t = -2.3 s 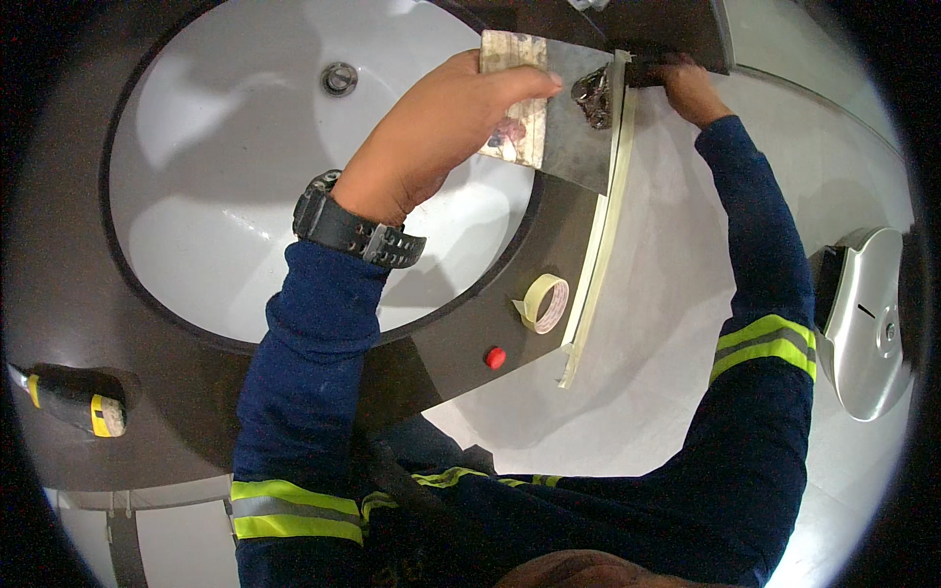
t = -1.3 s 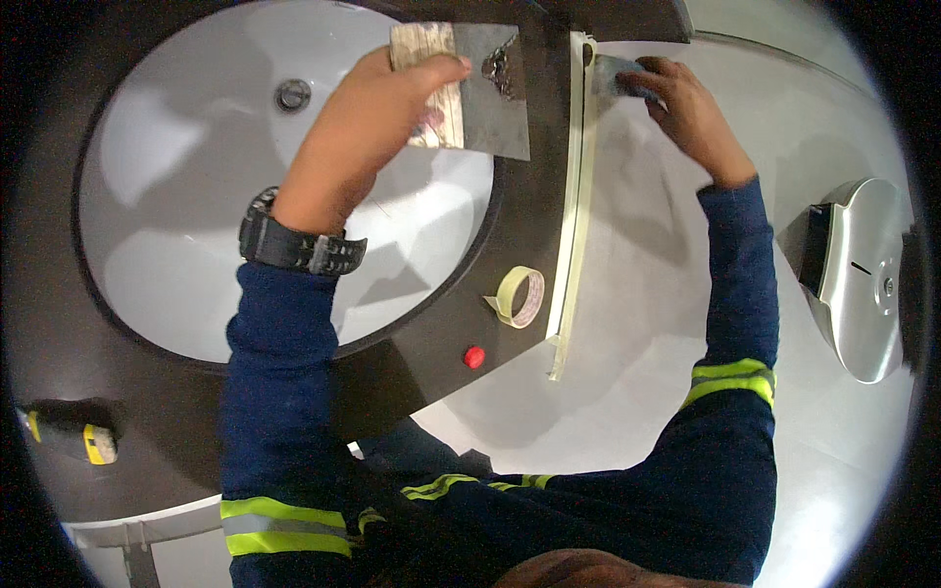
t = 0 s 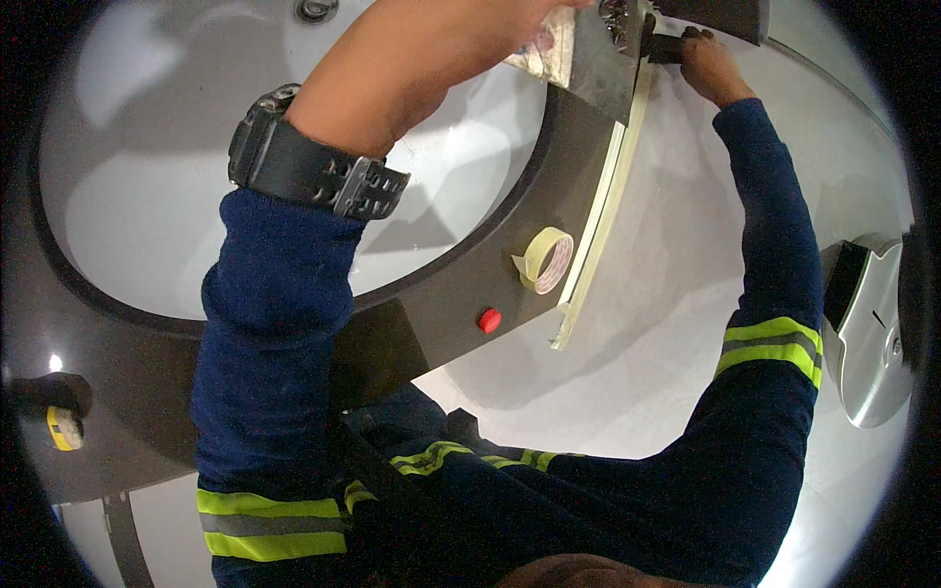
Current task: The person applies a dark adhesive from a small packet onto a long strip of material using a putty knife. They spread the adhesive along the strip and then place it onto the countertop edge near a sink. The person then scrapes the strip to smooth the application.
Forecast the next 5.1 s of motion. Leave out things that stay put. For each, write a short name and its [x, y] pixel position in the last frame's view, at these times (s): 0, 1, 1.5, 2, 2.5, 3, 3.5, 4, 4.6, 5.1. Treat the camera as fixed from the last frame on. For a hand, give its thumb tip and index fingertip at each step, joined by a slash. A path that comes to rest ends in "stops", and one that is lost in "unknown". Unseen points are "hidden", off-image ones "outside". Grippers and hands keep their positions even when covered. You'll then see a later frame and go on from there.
wide metal scraper with pale wooden grip: [579, 47] [581, 50] [583, 51] [564, 56] [574, 55] [574, 60] [568, 54] [557, 71] [571, 71] [573, 74]
narrow metal putty knife: [669, 49] [663, 62] [708, 63] [673, 54] [666, 94] [656, 86] [661, 84] [685, 75] [668, 122] [651, 112]
left hand: [560, 9]/[566, 13] [527, 25]/[570, 1] [550, 20]/[564, 9] [568, 8]/[551, 28] outside/[572, 16] [521, 12]/[562, 2] [528, 13]/[557, 6] [532, 42]/[545, 35] [559, 32]/[574, 23] [536, 30]/[555, 24]
right hand: [690, 59]/[680, 48] [678, 70]/[665, 58] [721, 75]/[701, 49] [715, 110]/[688, 51] [686, 110]/[670, 89] [677, 99]/[661, 81] [690, 102]/[674, 85] [726, 129]/[698, 69] [692, 141]/[670, 116] [667, 131]/[654, 111]

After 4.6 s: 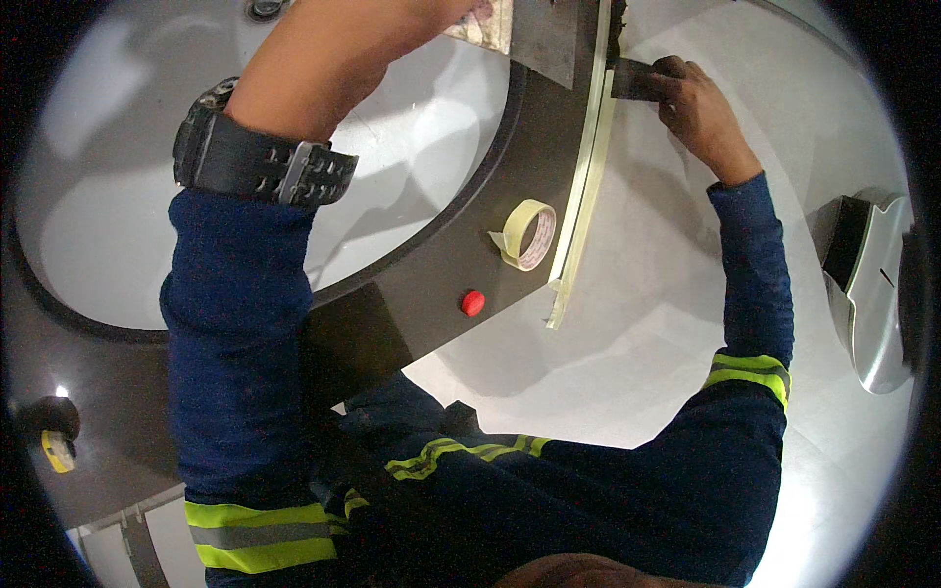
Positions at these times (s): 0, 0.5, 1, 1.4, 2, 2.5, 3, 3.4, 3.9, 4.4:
wide metal scraper with pale wooden grip: [518, 25] [522, 29] [553, 54] [559, 70] [554, 73] [528, 60] [506, 50] [504, 47] [528, 74] [538, 82]
narrow metal putty knife: [643, 81] [624, 74] [624, 77] [627, 81] [620, 104] [640, 95] [622, 52] [632, 114] [615, 135] [612, 136]
left hand: outside outside outside outside outside [490, 2]/outside [463, 35]/[495, 24] outside [455, 10]/outside [471, 8]/outside
right hand: [670, 99]/[644, 75] [644, 92]/[628, 73] [643, 89]/[635, 74] [649, 87]/[637, 77] [645, 116]/[629, 100] [675, 125]/[659, 102] [669, 105]/[638, 43] [657, 128]/[626, 101] [638, 154]/[618, 136] [635, 148]/[617, 135]

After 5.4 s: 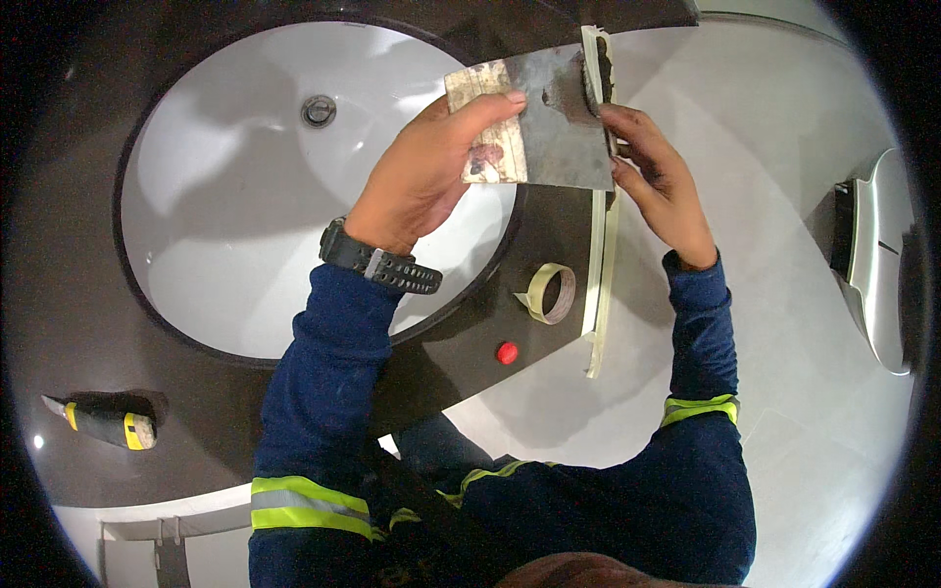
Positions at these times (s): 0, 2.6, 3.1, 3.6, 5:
narrow metal putty knife: [595, 97] [631, 251] [625, 246] [646, 240] [596, 115]
right hand: [612, 166]/[599, 114] [654, 262]/[632, 246] [645, 257]/[625, 241] [662, 256]/[642, 236] [591, 179]/[587, 117]

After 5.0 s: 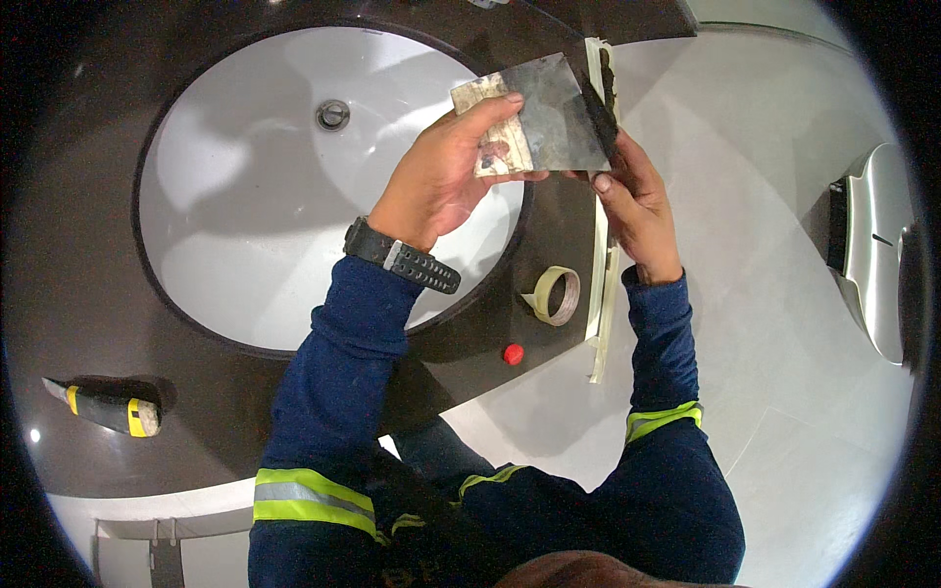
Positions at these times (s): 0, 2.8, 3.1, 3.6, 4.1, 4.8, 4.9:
wide metal scraper with pale wooden grip: [532, 121] hidden [519, 142] [514, 135] [507, 124] [522, 120] [525, 120]
narrow metal putty knife: [600, 121] [636, 232] [653, 108] [622, 56] [631, 58] [564, 107] [562, 99]
left hand: [513, 101]/[527, 99] [507, 122]/[523, 102] [499, 131]/[508, 117] [505, 138]/[514, 120] [513, 105]/[499, 116] [505, 106]/[512, 102] [512, 108]/[519, 104]
right hand: [595, 180]/[591, 122] [659, 244]/[642, 221] [671, 121]/[667, 106] [634, 63]/[630, 58] [649, 67]/[648, 54] [590, 157]/[576, 107] [593, 160]/[576, 110]

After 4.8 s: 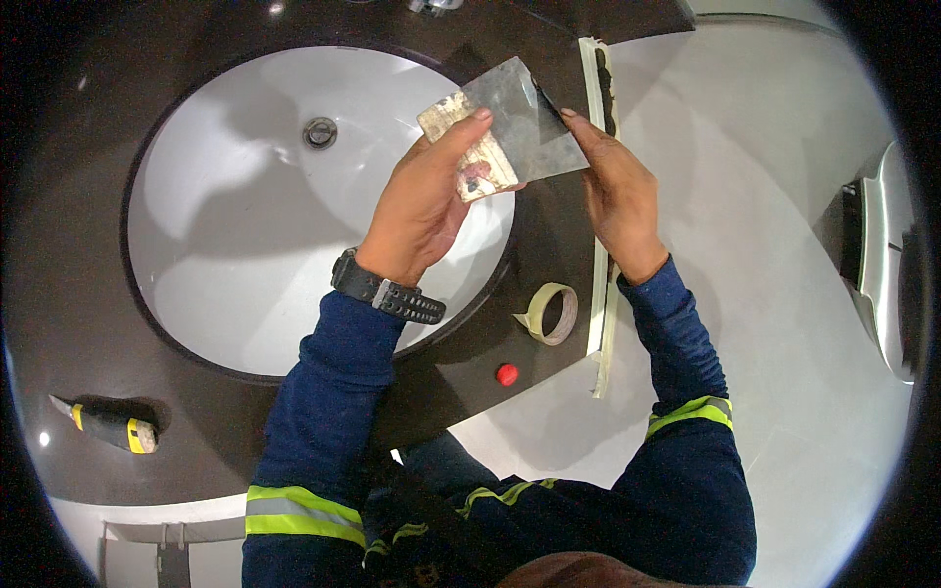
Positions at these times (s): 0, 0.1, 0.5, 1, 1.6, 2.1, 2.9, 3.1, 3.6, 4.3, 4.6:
wide metal scraper with pale wooden grip: [503, 129] [506, 130] [493, 144] stops
narrow metal putty knife: [553, 112] [551, 103] [640, 145] [673, 165] [637, 95] [628, 48] [629, 52] [628, 52] [626, 55] [625, 60] [619, 71]
left hand: [482, 116]/[493, 110] [488, 118]/[501, 112] [492, 117]/[477, 133] [502, 130]/[481, 146] [496, 134]/[476, 139] [498, 126]/[474, 146] [502, 140]/[478, 132] [499, 131]/[476, 131] [504, 127]/[477, 130] [503, 135]/[475, 135] [503, 136]/[477, 134]
right hand: [585, 166]/[565, 112] [589, 168]/[566, 115] [671, 166]/[660, 138] [689, 190]/[685, 159] [652, 104]/[642, 83] [645, 55]/[642, 47] [635, 56]/[635, 51] [633, 53]/[631, 45] [631, 53]/[631, 53] [633, 66]/[629, 68] [636, 76]/[631, 77]

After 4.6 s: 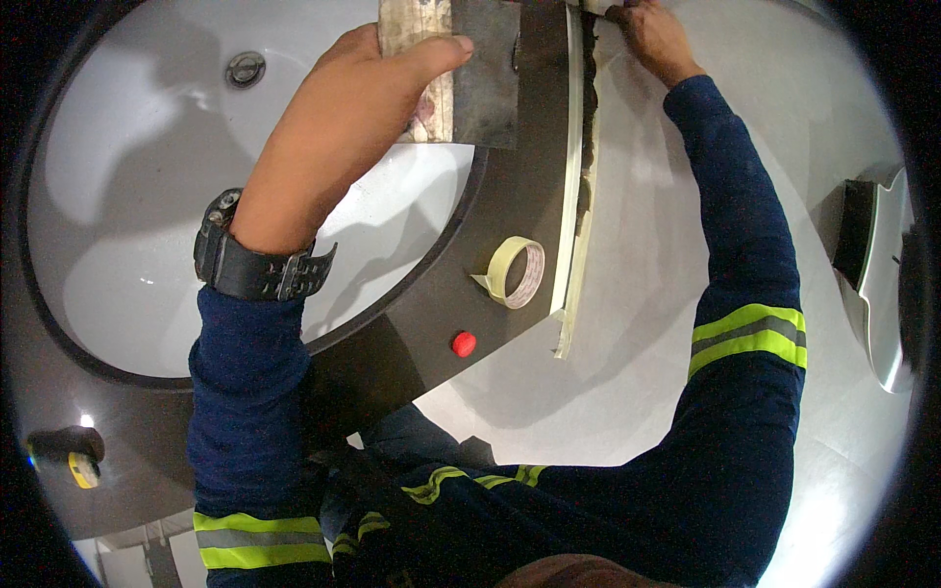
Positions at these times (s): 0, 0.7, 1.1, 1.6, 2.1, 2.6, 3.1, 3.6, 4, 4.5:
narrow metal putty knife: [603, 12] [598, 39] [596, 55] [594, 73] [607, 79] outside outside outside outside hidden
right hand: [622, 19]/[616, 20] [628, 44]/[610, 35] [625, 59]/[612, 50] [625, 80]/[611, 70] [633, 85]/[621, 71] outside outside [620, 5]/[619, 5] [622, 3]/[620, 3] [622, 11]/[617, 8]

